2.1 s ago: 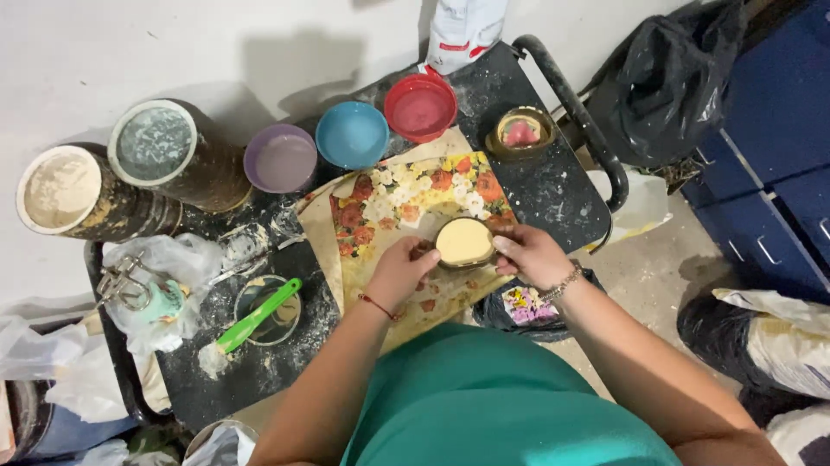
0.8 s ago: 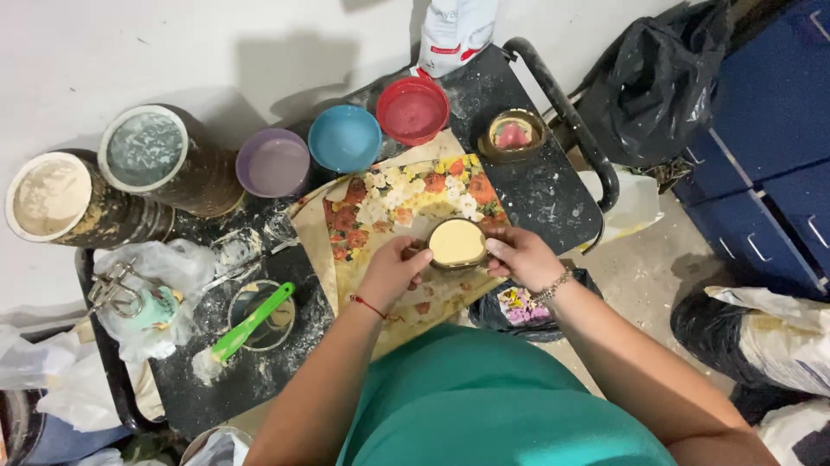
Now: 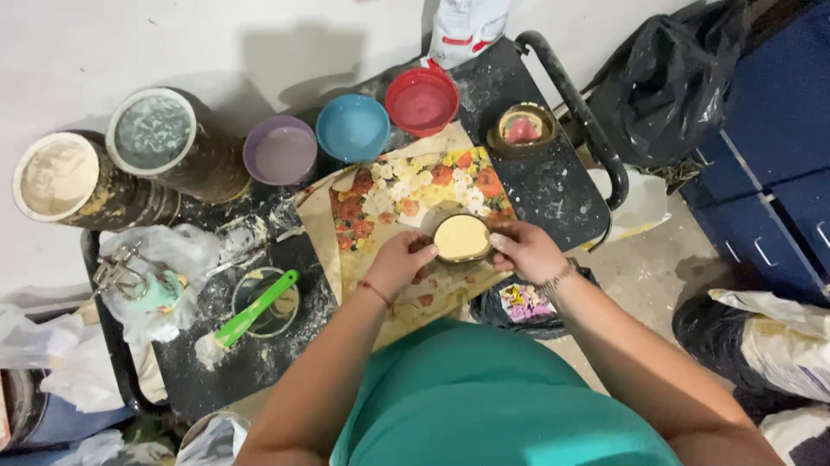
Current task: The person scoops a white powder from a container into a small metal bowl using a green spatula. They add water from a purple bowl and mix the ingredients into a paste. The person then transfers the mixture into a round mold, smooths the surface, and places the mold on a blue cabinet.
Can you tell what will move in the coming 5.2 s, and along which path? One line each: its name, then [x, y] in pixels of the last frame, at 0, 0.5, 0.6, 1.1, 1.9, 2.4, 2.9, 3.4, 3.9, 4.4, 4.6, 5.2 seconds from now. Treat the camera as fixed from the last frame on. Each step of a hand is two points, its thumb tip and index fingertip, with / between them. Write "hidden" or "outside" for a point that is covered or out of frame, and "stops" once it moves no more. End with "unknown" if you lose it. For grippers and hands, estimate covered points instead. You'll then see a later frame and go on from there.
round mold filled with cream paste: [462, 238] [456, 243] [453, 242] [420, 277] [420, 277] [420, 277] [464, 243] stops
left hand: [438, 245]/[429, 242] [436, 255]/[416, 243] [427, 269]/[407, 252] [360, 319]/[338, 298] [312, 300]/[253, 263] [317, 309]/[256, 261] [446, 260]/[431, 249] [434, 254]/[424, 249] [445, 251]/[433, 247] stops
right hand: [492, 235]/[492, 227] [493, 233]/[494, 234] [485, 229]/[491, 234] [418, 220]/[440, 227] [326, 293]/[300, 286] [391, 249]/[365, 245] [495, 235]/[496, 229] [493, 239]/[493, 233] [498, 239]/[496, 235] [495, 242]/[492, 242] [494, 240]/[492, 238] [498, 239]/[496, 235]

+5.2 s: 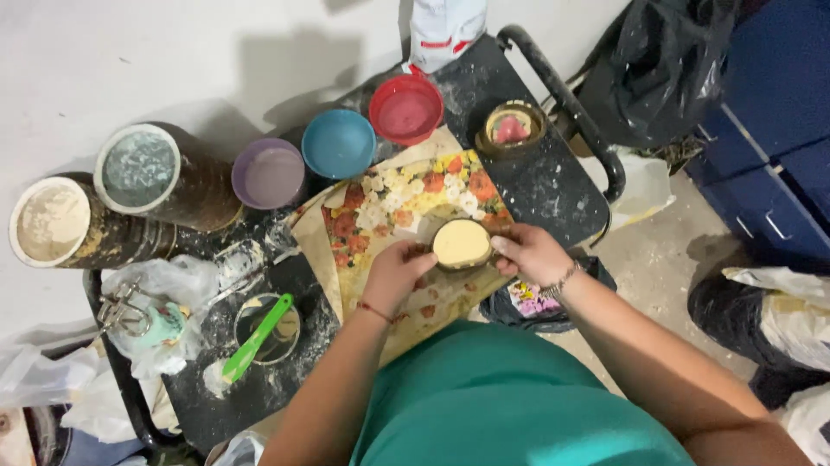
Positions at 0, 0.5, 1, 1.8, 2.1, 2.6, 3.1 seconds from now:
left hand: [440, 253]/[430, 251] [443, 254]/[431, 250] [440, 255]/[430, 252] [440, 255]/[428, 252] [405, 287]/[388, 268] [274, 348]/[221, 332] [308, 322]/[235, 291]
right hand: [494, 240]/[493, 235] [494, 236]/[494, 233] [497, 240]/[494, 238] [494, 235]/[495, 229] [471, 223]/[499, 245] [358, 274]/[371, 292] [334, 316]/[307, 311]

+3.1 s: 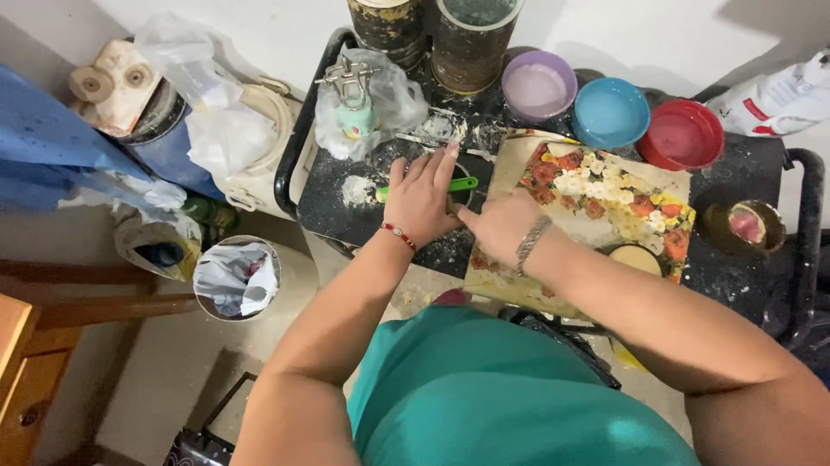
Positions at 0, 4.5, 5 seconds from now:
left hand: [459, 215]/[452, 143] outside unknown
right hand: [481, 230]/[461, 207] outside/[802, 445] [713, 254]/[759, 173]

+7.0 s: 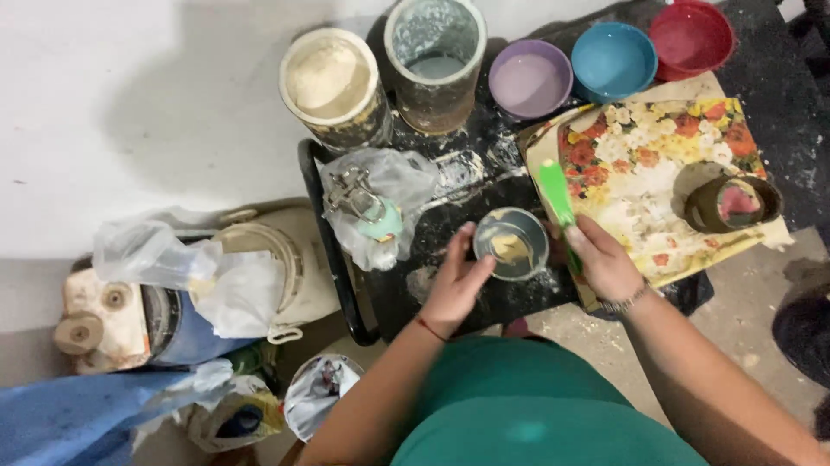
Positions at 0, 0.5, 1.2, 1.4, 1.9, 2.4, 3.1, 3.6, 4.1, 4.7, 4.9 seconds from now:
green spatula: [560, 207] [646, 235] [729, 281] [684, 278] [479, 318] [498, 281] [536, 261] [568, 269] [498, 292] [508, 280] [539, 262]
small metal bowl: [510, 243] [537, 256] stops
tall container of white powder: [337, 91] [337, 91] [299, 143] [368, 270] [457, 321] [471, 303] [475, 302] [467, 301] [477, 305] stops
left hand: [490, 258]/[471, 228] [446, 174]/[398, 127] [337, 200]/[298, 208] [393, 346]/[340, 317] [467, 384]/[428, 346] [484, 361]/[451, 322] [489, 359]/[457, 329] [479, 356]/[448, 327] [487, 363]/[457, 331] stops
right hand: [563, 230]/[561, 231] [655, 261]/[637, 265] [720, 325]/[723, 313] [715, 314]/[711, 283] [503, 331]/[481, 317] [509, 263]/[504, 258] [574, 232]/[565, 233] [589, 298]/[583, 289] [500, 297]/[494, 284] [531, 255]/[527, 254] [572, 237]/[568, 236]

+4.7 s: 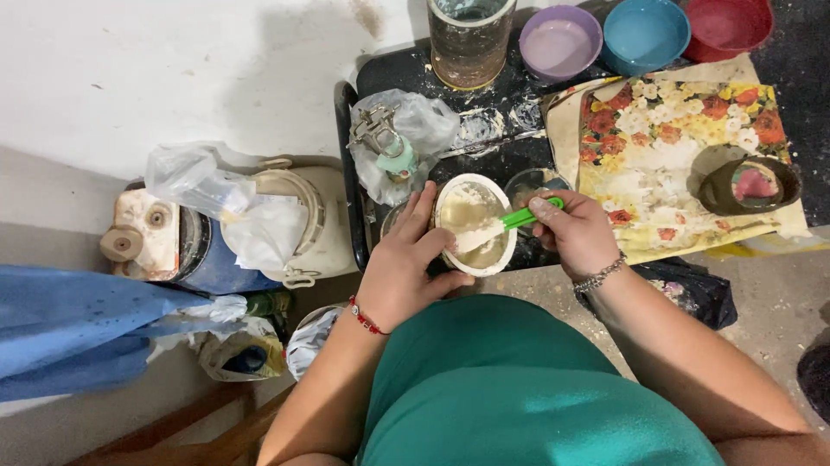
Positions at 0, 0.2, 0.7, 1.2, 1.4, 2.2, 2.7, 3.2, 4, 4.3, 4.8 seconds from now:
green spatula: [508, 221] [538, 203] [561, 204] [494, 232] [499, 232] [596, 183] [577, 205] [580, 200] [507, 225] [539, 208] [585, 206]
tall container of white powder: [472, 227] [474, 223] [467, 219] [475, 229] [477, 229] [465, 223] [464, 224] [466, 226] [472, 229] [473, 227] [444, 229]
left hand: [475, 278]/[449, 244] [475, 276]/[452, 243] [471, 270]/[446, 238] [478, 281]/[454, 247] [476, 280]/[455, 248] [463, 276]/[440, 245] [468, 276]/[440, 246] [471, 277]/[443, 247] [474, 280]/[450, 249] [474, 280]/[449, 248] [444, 281]/[422, 259]
right hand: [533, 199]/[531, 200] [574, 181]/[571, 183] [585, 234]/[579, 225] [500, 233]/[497, 219] [510, 214]/[506, 216] [636, 169]/[630, 166] [598, 213]/[598, 203] [596, 201]/[599, 196] [529, 208]/[522, 206] [576, 188]/[570, 187] [599, 207]/[598, 203]

